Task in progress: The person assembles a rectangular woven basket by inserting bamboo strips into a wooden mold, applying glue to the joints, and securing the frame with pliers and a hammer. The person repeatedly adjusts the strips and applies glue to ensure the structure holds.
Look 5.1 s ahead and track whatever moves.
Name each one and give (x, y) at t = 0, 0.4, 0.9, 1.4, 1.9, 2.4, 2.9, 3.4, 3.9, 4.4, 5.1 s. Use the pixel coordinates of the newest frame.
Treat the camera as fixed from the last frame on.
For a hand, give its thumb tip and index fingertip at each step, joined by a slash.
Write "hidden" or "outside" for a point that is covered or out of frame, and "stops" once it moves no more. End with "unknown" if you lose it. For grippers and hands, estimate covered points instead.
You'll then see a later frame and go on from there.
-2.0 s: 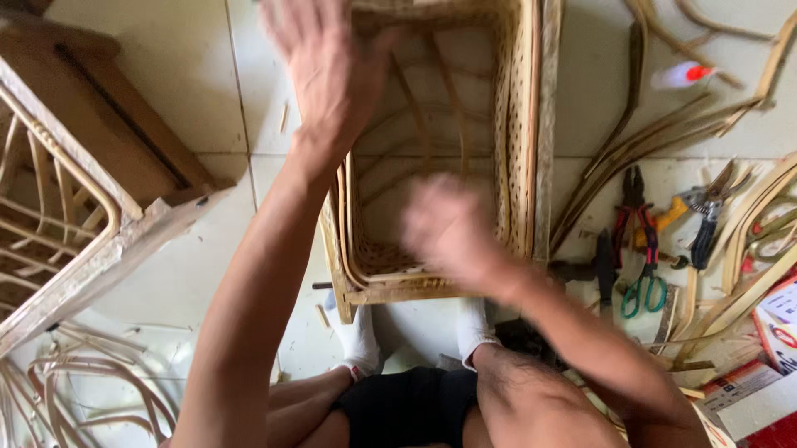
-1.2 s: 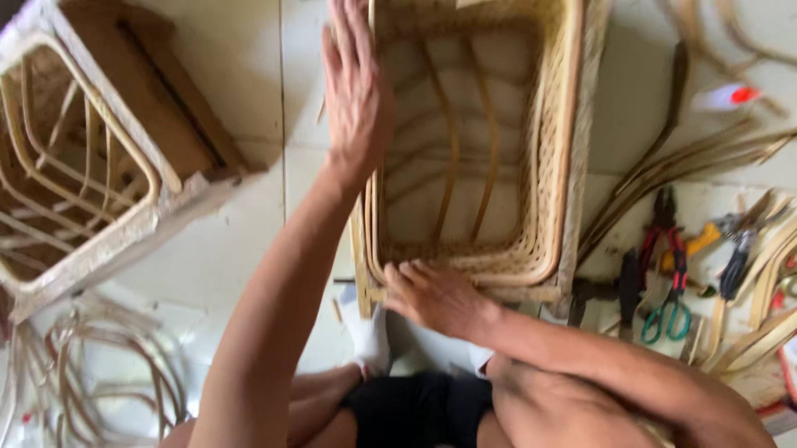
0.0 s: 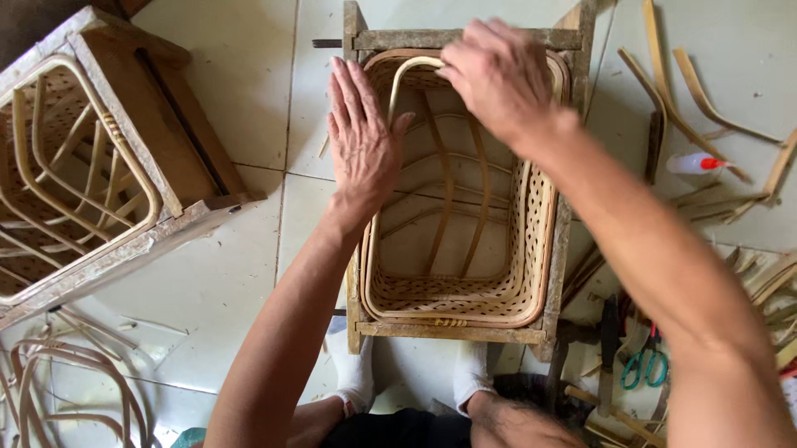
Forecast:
long pale bamboo rim strip: (375, 224) (379, 205) (375, 205) (365, 208) (370, 210) (371, 206) (372, 210) (377, 208) (355, 245) (363, 232) (349, 202)
left hand: (407, 114)/(349, 65) (389, 98)/(341, 66) (379, 95)/(353, 74) (372, 96)/(337, 72) (376, 107)/(347, 82) (374, 111)/(348, 87) (378, 115)/(359, 94) (373, 100)/(351, 82) (422, 110)/(429, 75) (430, 95)/(461, 84) (425, 62)/(452, 64)
right hand: (439, 65)/(457, 65) (426, 63)/(440, 69) (403, 65)/(403, 35) (390, 352)/(384, 311) (407, 324)/(398, 296) (504, 95)/(516, 89) (508, 84)/(526, 77) (512, 64)/(526, 58) (491, 102)/(506, 97) (513, 113)/(527, 90) (658, 275)/(667, 264)

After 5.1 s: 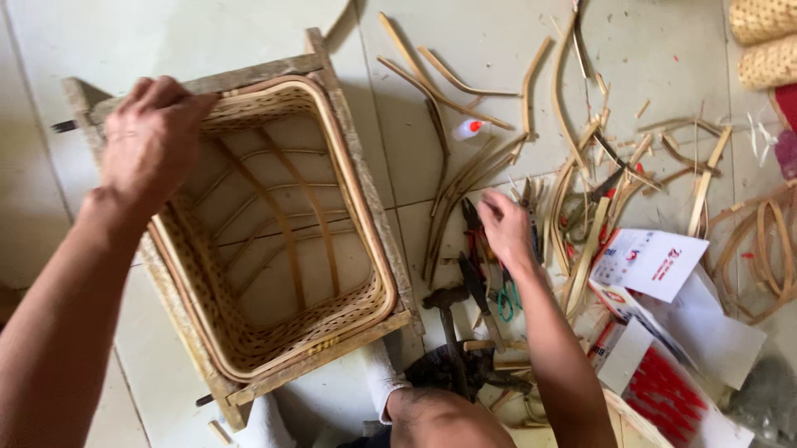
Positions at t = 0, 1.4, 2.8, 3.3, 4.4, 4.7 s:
long pale bamboo rim strip: (174, 261) (193, 261) (179, 263) (178, 255) (174, 258) (184, 257)
pruning shears with yellow and black handles: (527, 212) (527, 217) (270, 184) (248, 161) (376, 185) (556, 186)
left hand: (184, 101)/(214, 95) (206, 111)/(220, 106) (195, 112)/(200, 95) (199, 111)/(204, 96) (188, 105)/(206, 90) (204, 104)/(220, 99)
right hand: (487, 200)/(490, 189) (510, 227)/(531, 223) (282, 217)/(285, 200) (251, 192)/(260, 178) (362, 186)/(364, 172) (532, 198)/(570, 187)

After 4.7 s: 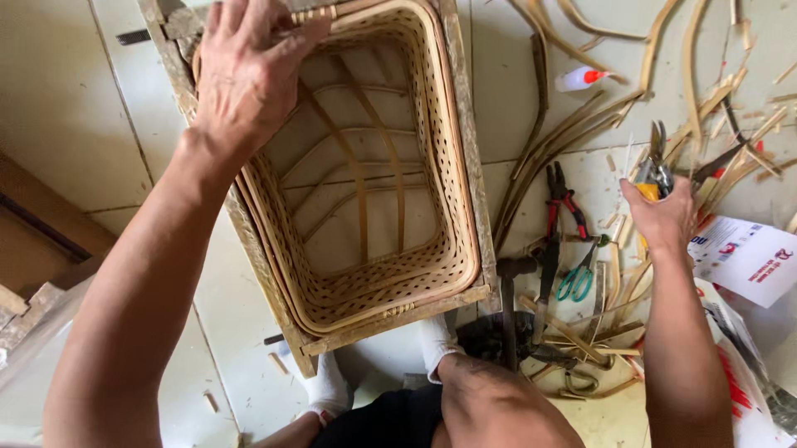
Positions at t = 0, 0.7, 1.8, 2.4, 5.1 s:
long pale bamboo rim strip: (263, 218) (248, 221) (258, 192) (253, 198) hidden
pruning shears with yellow and black handles: (655, 178) (603, 183) stops
left hand: (297, 32)/(318, 27) (308, 56)/(292, 31) (311, 76)/(317, 61) (307, 75)/(312, 61) unknown
right hand: (621, 186)/(667, 180) (316, 15)/(312, 46) (334, 52)/(329, 52) (335, 50)/(330, 55) (496, 301)/(499, 297)

